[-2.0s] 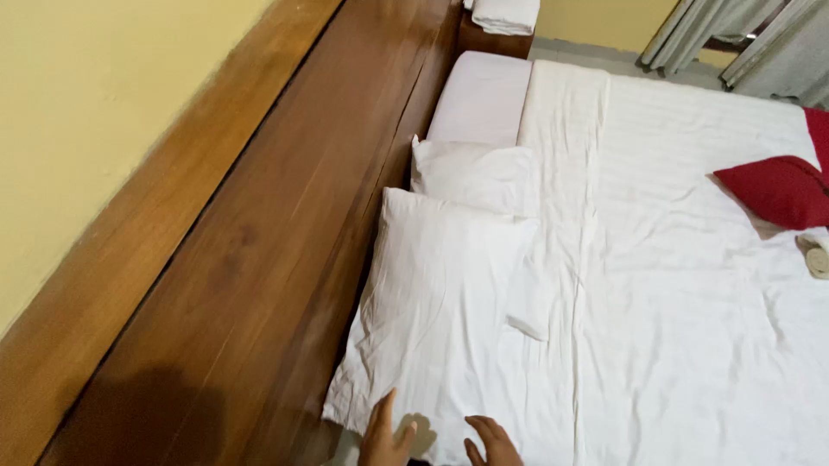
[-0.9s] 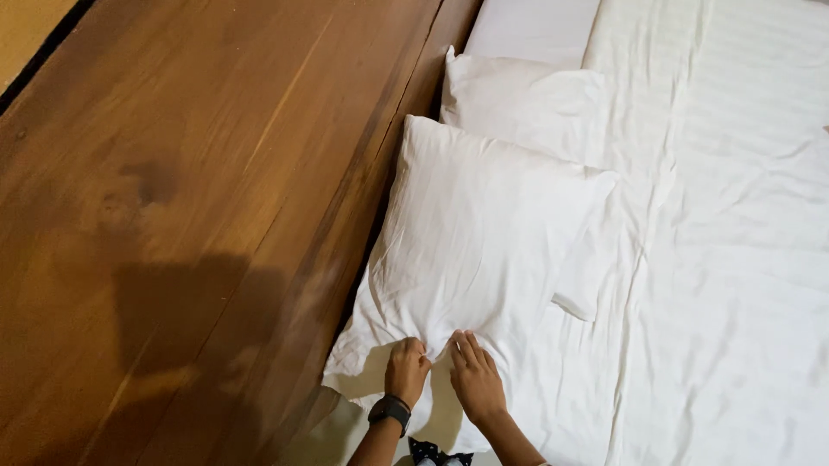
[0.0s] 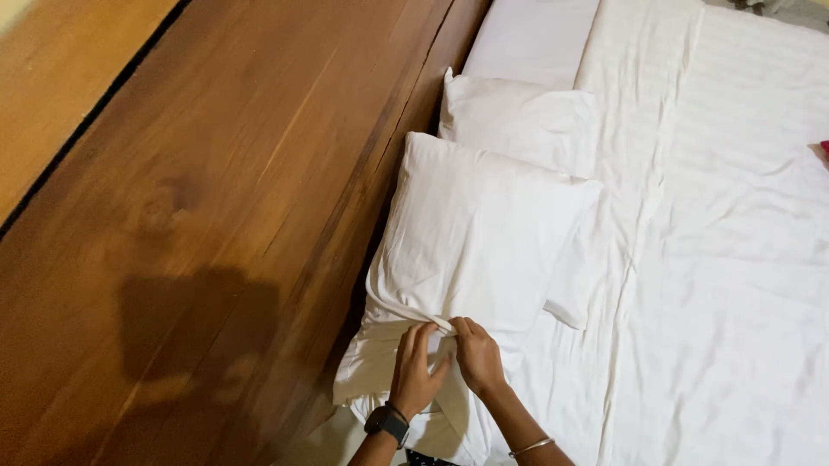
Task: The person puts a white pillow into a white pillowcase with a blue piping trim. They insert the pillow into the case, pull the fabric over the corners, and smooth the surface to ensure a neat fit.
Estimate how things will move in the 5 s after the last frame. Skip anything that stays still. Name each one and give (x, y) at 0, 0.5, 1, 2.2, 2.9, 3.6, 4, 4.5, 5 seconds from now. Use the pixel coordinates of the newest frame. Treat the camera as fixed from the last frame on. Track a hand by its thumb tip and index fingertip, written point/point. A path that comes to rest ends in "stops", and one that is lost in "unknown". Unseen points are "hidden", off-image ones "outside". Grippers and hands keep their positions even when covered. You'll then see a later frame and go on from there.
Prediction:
white pillow with blue piping: (473, 265) (464, 280) (477, 344) (519, 354) (515, 344) (559, 388) (538, 406) (522, 422) (555, 461)
white pillowcase: (473, 265) (464, 273) (478, 308) (524, 366) (518, 333) (561, 380) (539, 400) (524, 415) (556, 456)
left hand: (447, 358)/(437, 325) (419, 345)/(426, 323) (461, 350)/(465, 335) (487, 231)/(476, 231) (448, 331)/(464, 294) (437, 346)/(478, 326) (445, 322)/(468, 327) (444, 381)/(467, 379) (466, 403)/(503, 353)
right hand: (457, 339)/(452, 326) (462, 337)/(453, 318) (509, 316)/(505, 307) outside/(458, 402) (480, 336)/(466, 328) (546, 351)/(518, 330) (528, 357)/(510, 344) (495, 373)/(509, 324) (517, 426)/(503, 359)

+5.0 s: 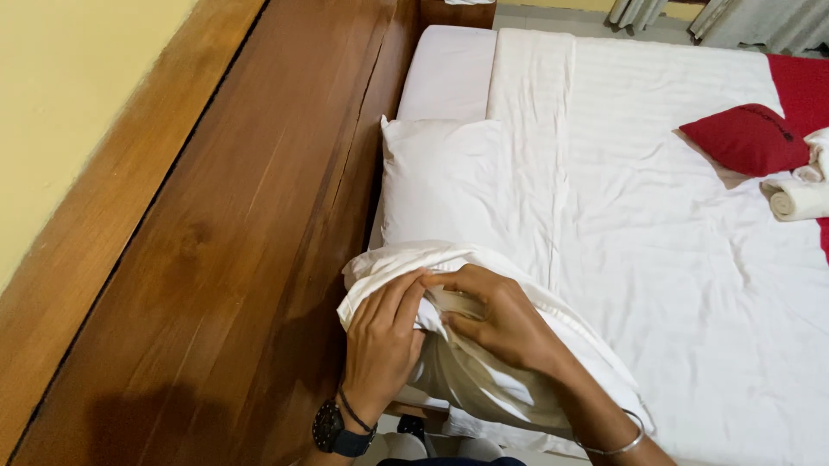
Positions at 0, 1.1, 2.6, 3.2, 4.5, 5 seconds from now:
white pillow with blue piping: (479, 343) (484, 340) (462, 340) (454, 359) (459, 338) (460, 356)
white pillowcase: (479, 339) (484, 340) (462, 340) (454, 359) (459, 338) (460, 356)
left hand: (413, 323)/(425, 274) (419, 271)/(432, 259) (388, 286)/(396, 285) (389, 289)/(391, 294) (412, 308)/(410, 303) (380, 330)/(405, 303)
right hand: (447, 324)/(427, 280) (465, 338)/(450, 273) (427, 309)/(422, 299) (411, 311)/(407, 281) (443, 246)/(441, 241) (445, 271)/(433, 263)

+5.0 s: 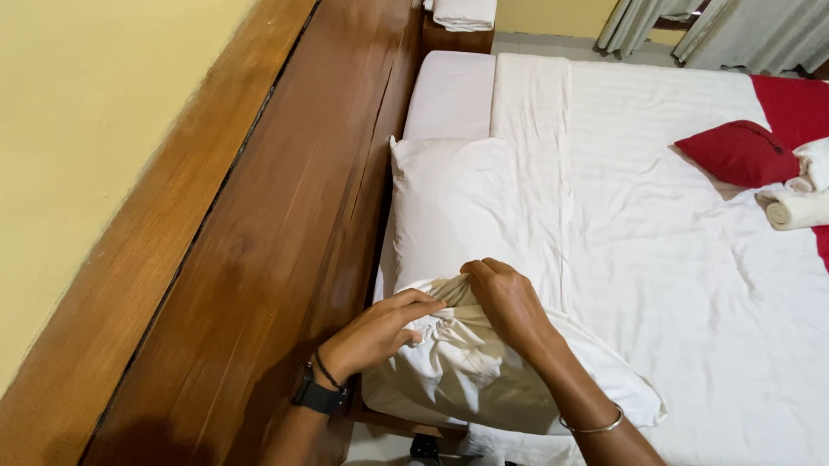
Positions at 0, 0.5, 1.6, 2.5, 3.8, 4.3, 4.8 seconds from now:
white pillow with blue piping: (499, 362) (501, 375) (502, 371) (503, 357) (528, 345) (531, 343) (526, 352)
white pillowcase: (499, 362) (501, 375) (502, 371) (509, 357) (529, 348) (536, 351) (530, 360)
left hand: (420, 339)/(444, 311) (427, 322)/(435, 323) (433, 324)/(439, 306) (436, 336)/(439, 314) (483, 316)/(493, 282) (481, 317)/(503, 305) (509, 336)/(507, 300)
right hand: (476, 281)/(464, 273) (469, 308)/(453, 305) (458, 301)/(455, 305) (469, 278)/(469, 268) (513, 315)/(520, 304) (527, 332)/(502, 303) (537, 343)/(513, 309)

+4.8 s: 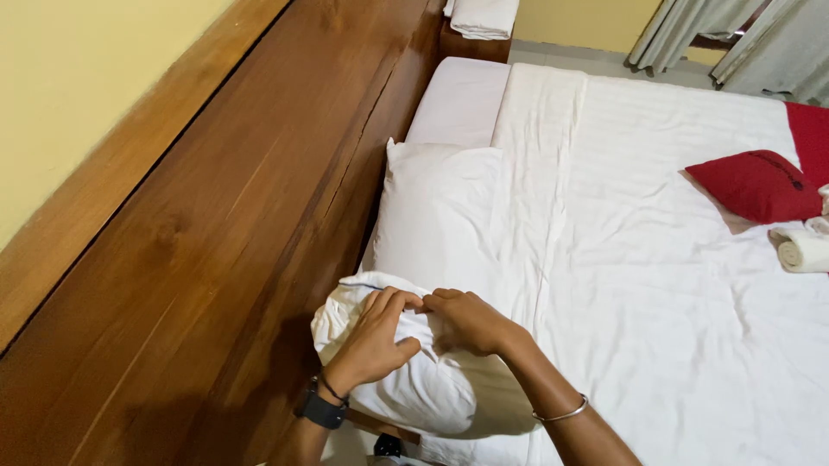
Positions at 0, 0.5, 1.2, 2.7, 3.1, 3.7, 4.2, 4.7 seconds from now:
white pillow with blue piping: (427, 360) (429, 370) (413, 331) (413, 321) (403, 312) (405, 300) (398, 304) (381, 307)
white pillowcase: (430, 369) (431, 383) (420, 357) (407, 368) (395, 371) (402, 364) (404, 371) (396, 374)
left hand: (409, 342)/(417, 307) (409, 317)/(416, 312) (358, 261)/(369, 252) (395, 265)/(402, 272) (369, 245)/(378, 249) (418, 278)/(429, 265) (440, 302)/(450, 301) (419, 303)/(430, 306)
right hand: (442, 353)/(428, 317) (440, 349)/(432, 332) (428, 365)/(433, 355) (443, 350)/(451, 337) (449, 372)/(457, 365) (441, 324)/(448, 326) (443, 336)/(451, 334) (465, 356)/(465, 354)

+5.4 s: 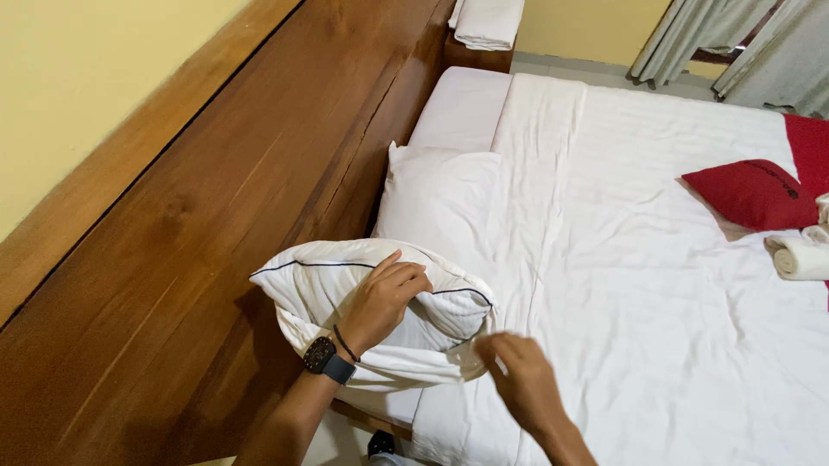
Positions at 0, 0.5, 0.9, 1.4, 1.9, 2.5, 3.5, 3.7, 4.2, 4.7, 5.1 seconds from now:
white pillow with blue piping: (386, 295) (383, 317) (388, 329) (412, 316) (449, 339) (492, 375) (554, 395) (532, 415) (487, 438) (477, 436) (477, 438)
white pillowcase: (402, 362) (408, 386) (404, 393) (408, 376) (415, 386) (420, 402) (470, 414) (449, 425) (465, 369) (476, 364) (473, 370)
left hand: (411, 288)/(428, 290) (420, 318)/(436, 321) (424, 331)/(447, 328) (360, 281)/(348, 257) (369, 300)/(370, 278) (412, 353)/(421, 309) (429, 317)/(445, 301) (440, 332)/(448, 321) (454, 382)/(463, 368) (454, 376)/(456, 369) (467, 372)/(467, 366)
right hand: (480, 358)/(478, 350) (487, 309)/(470, 301) (484, 305)/(477, 292) (439, 327)/(441, 273) (404, 337)/(395, 279) (445, 335)/(427, 319) (515, 318)/(502, 318) (460, 367)/(452, 361) (415, 436)/(402, 420) (477, 453)/(451, 405) (505, 441)/(483, 415)

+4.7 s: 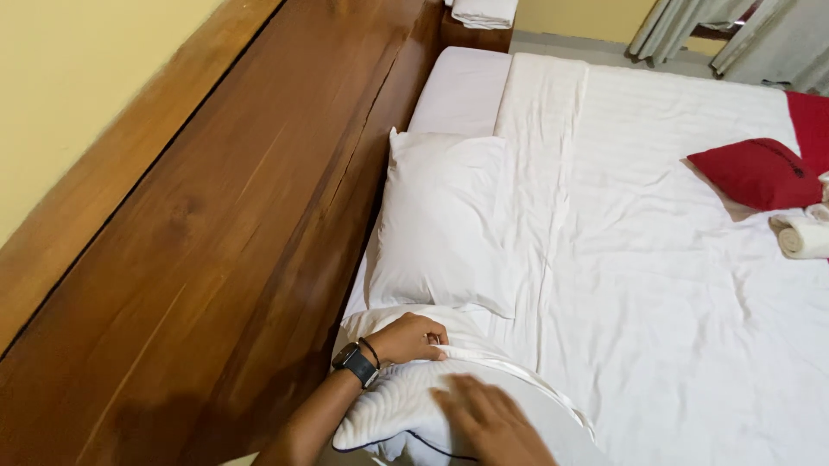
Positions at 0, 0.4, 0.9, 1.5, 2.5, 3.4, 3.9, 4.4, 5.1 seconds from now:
white pillow with blue piping: (460, 417) (461, 418) (470, 383) (465, 402) (469, 398) (460, 365) (384, 350) (389, 333) (371, 335)
white pillowcase: (460, 347) (457, 352) (471, 308) (494, 333) (501, 323) (450, 431) (457, 397) (442, 375) (445, 366)
left hand: (438, 359)/(441, 351) (451, 355)/(452, 349) (436, 304)/(441, 298) (488, 331)/(493, 318) (499, 309)/(491, 320) (417, 340)/(426, 310) (470, 317)/(477, 278) (399, 288)/(437, 277) (448, 330)/(436, 271)
right hand: (460, 433)/(434, 388) (487, 421)/(466, 397) (464, 391)/(456, 374) (437, 438)/(431, 425) (462, 392)/(450, 382) (522, 370)/(521, 324) (495, 307)/(486, 290) (468, 322)/(458, 284) (461, 318)/(463, 323)

